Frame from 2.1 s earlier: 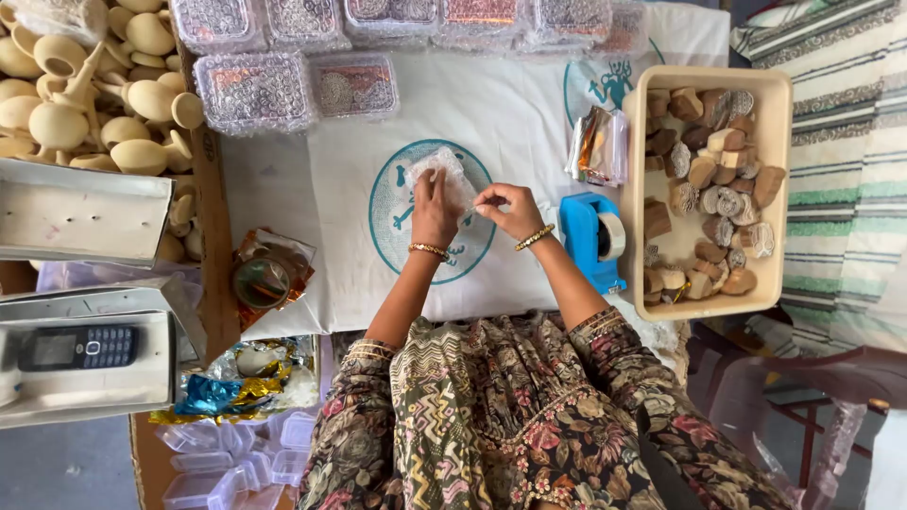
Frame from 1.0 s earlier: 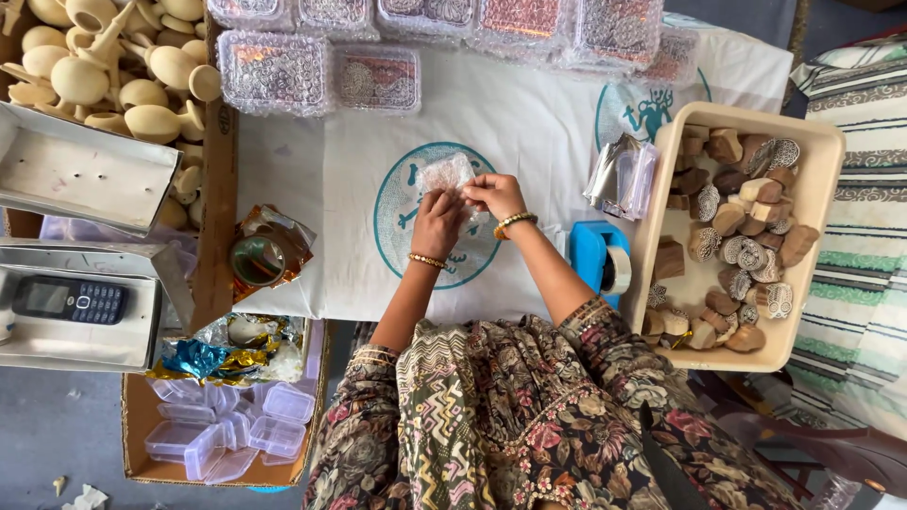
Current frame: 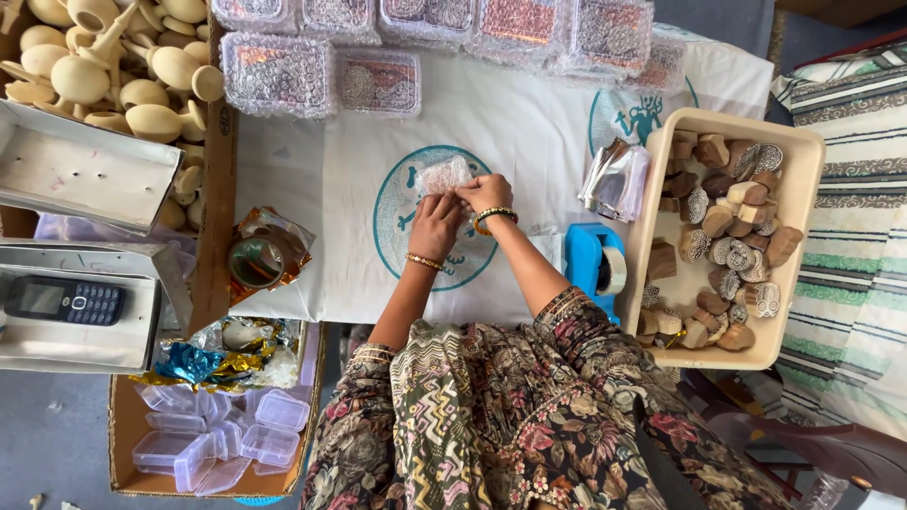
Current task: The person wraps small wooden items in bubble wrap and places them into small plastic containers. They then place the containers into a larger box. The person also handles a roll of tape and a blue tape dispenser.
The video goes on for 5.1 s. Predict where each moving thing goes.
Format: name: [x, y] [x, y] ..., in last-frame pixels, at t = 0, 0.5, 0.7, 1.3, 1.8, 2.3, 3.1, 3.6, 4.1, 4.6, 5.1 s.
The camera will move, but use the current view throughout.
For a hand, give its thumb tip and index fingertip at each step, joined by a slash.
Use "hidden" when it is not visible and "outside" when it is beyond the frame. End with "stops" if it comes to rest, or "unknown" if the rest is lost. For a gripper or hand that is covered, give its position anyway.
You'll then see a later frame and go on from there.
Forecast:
right hand: [456, 188]/[463, 193] [473, 194]/[467, 191] [471, 196]/[465, 190] [480, 186]/[478, 178] [469, 196]/[470, 185] [467, 191]/[470, 193] [467, 204]/[474, 207] [477, 215]/[462, 182] [481, 213]/[472, 179] [462, 195]/[475, 167] [470, 196]/[460, 181]

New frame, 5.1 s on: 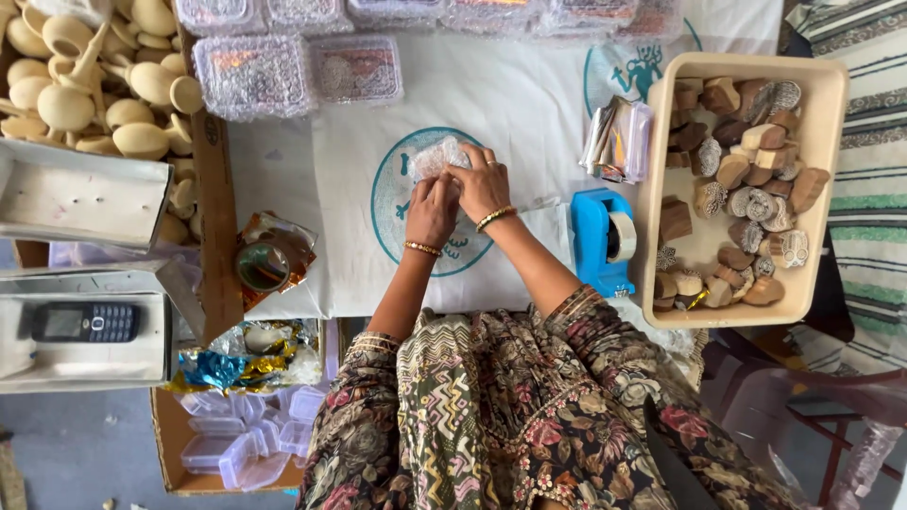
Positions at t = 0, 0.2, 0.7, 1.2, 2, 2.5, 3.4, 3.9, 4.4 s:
bubble-wrapped plastic container: [439, 163] [441, 165] [448, 180] [460, 206] [455, 211] [374, 109] [325, 82] stops
left hand: [456, 199]/[452, 175] [451, 197]/[448, 175] [413, 198]/[431, 157] [436, 211]/[429, 178] [428, 195]/[402, 194] [343, 136]/[316, 121] [287, 107]/[289, 126] [358, 121]/[327, 75] [356, 122]/[339, 76]
right hand: [461, 178]/[448, 163] [460, 209]/[449, 166] [458, 230]/[453, 179] [492, 224]/[477, 199] [465, 209]/[486, 193] [403, 106]/[413, 84] [355, 77]/[368, 60] [371, 142]/[374, 92] [443, 223]/[440, 181]

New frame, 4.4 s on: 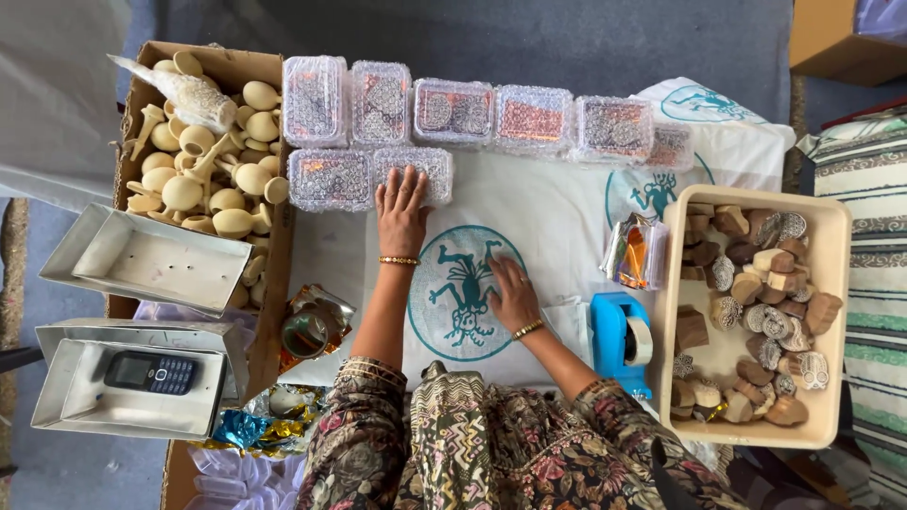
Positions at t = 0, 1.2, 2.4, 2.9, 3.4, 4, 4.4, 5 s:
bubble-wrapped plastic container: [412, 176] [424, 147] stops
right hand: [490, 295]/[491, 258] [516, 333]/[513, 309] [514, 342]/[510, 325] [576, 381]/[570, 376] [610, 391]/[606, 385] [676, 432]/[677, 424] [728, 331]/[739, 318] [736, 302]/[741, 295]

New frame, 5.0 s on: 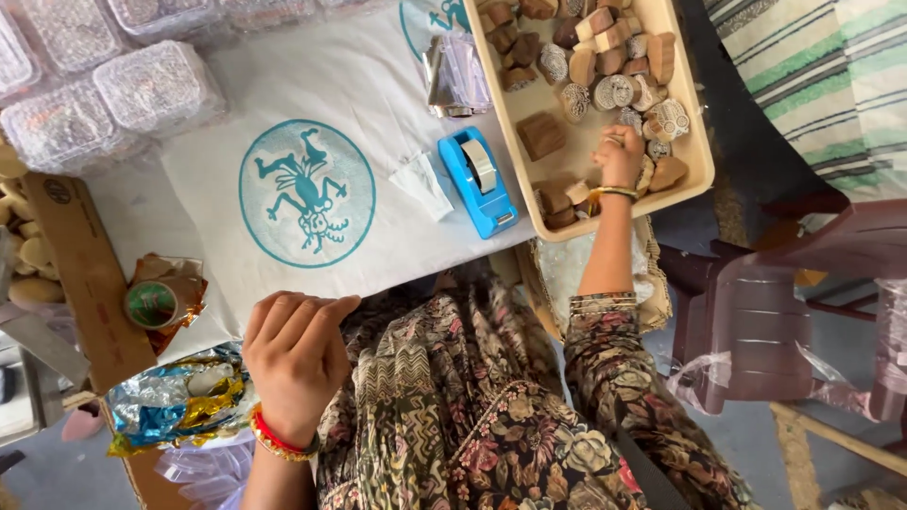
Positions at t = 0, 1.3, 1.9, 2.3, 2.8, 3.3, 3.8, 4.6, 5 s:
larger carved wooden stamp: hidden [265, 294] [225, 238] [199, 252] stops
small round carved wooden stamp: hidden [299, 295] [256, 228] [226, 239] [226, 239] [226, 239] [226, 239] [238, 243] [310, 252]
small white wiping cloth: [421, 187] [421, 187] [421, 187] [421, 187] [405, 213] [389, 217] [389, 218] [396, 222] [358, 211]
left hand: [330, 315]/[351, 301] [342, 252]/[351, 236] [306, 227]/[284, 201] [305, 244]/[270, 202] [291, 276]/[264, 251] [339, 282]/[336, 260] [319, 292]/[302, 263] [301, 216]/[290, 185] [361, 223]/[356, 212]
right hand: [601, 142]/[604, 132] [367, 271]/[351, 256] [345, 222]/[320, 190] [382, 211]/[373, 172] [417, 231]/[419, 197] [407, 234]/[406, 195] [404, 228]/[399, 200] [406, 228]/[407, 212] [377, 217]/[377, 197]

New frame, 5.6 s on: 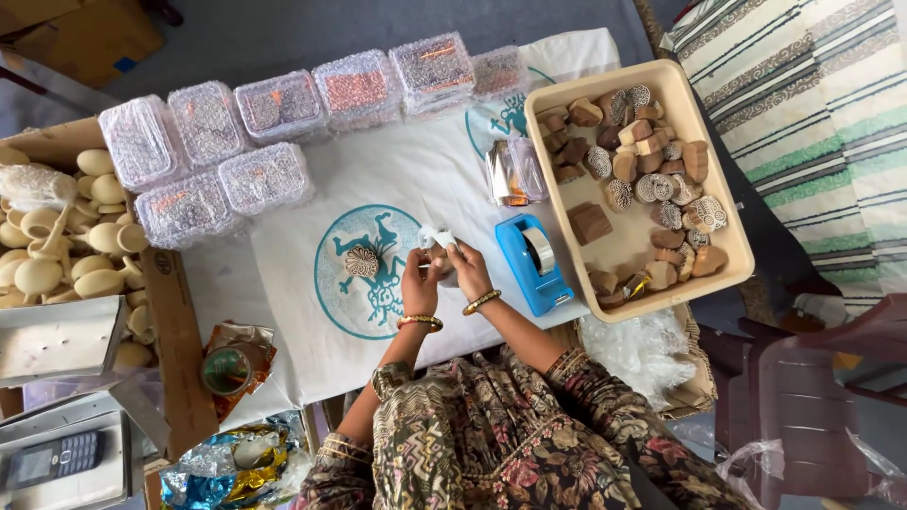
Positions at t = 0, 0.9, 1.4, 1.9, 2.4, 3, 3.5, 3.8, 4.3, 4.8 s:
small round carved wooden stamp: [438, 264] [426, 239] [425, 244] [433, 259] [437, 257] [423, 258] [414, 259] stops
left hand: [435, 258]/[431, 251] [432, 251]/[423, 228] [418, 236]/[420, 226] [423, 244]/[424, 246] [442, 258]/[430, 246] [431, 252]/[416, 237] [436, 250]/[418, 236] [430, 251]/[416, 239] [436, 249]/[428, 230] [435, 251]/[412, 230]

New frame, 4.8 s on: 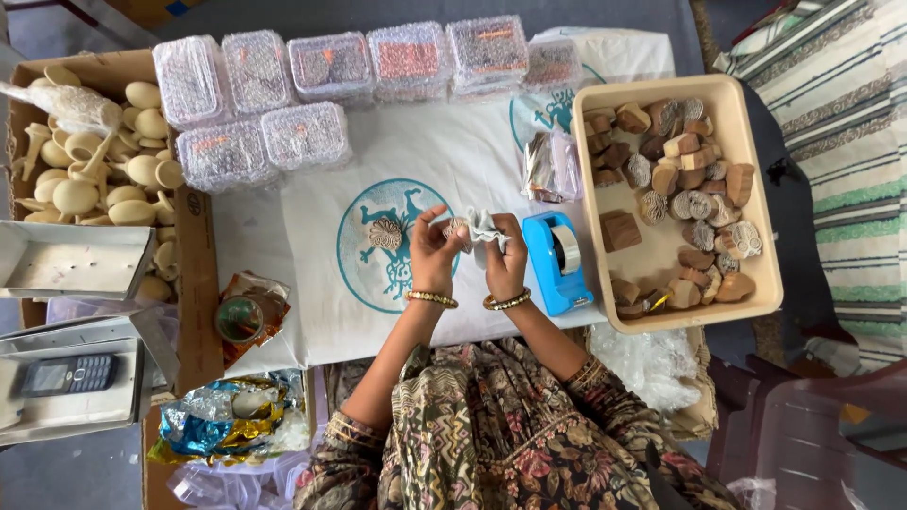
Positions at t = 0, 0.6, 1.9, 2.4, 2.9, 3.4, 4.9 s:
small round carved wooden stamp: [458, 232] [454, 233] [453, 241] [457, 253] [450, 234] [439, 223] [463, 230]
small white wiping cloth: [482, 228] [473, 236] [471, 240] [462, 239] [470, 219] [476, 214] [471, 209]
left hand: [464, 231]/[443, 207] [457, 237]/[437, 206] [462, 252]/[446, 211] [467, 261]/[451, 220] [447, 250]/[431, 220] [440, 243]/[440, 208] [472, 241]/[454, 216]
right hand: [483, 229]/[485, 219] [479, 242]/[480, 227] [487, 241]/[475, 230] [476, 247]/[465, 236] [461, 231]/[470, 219] [471, 222]/[477, 213] [476, 206]/[456, 207]

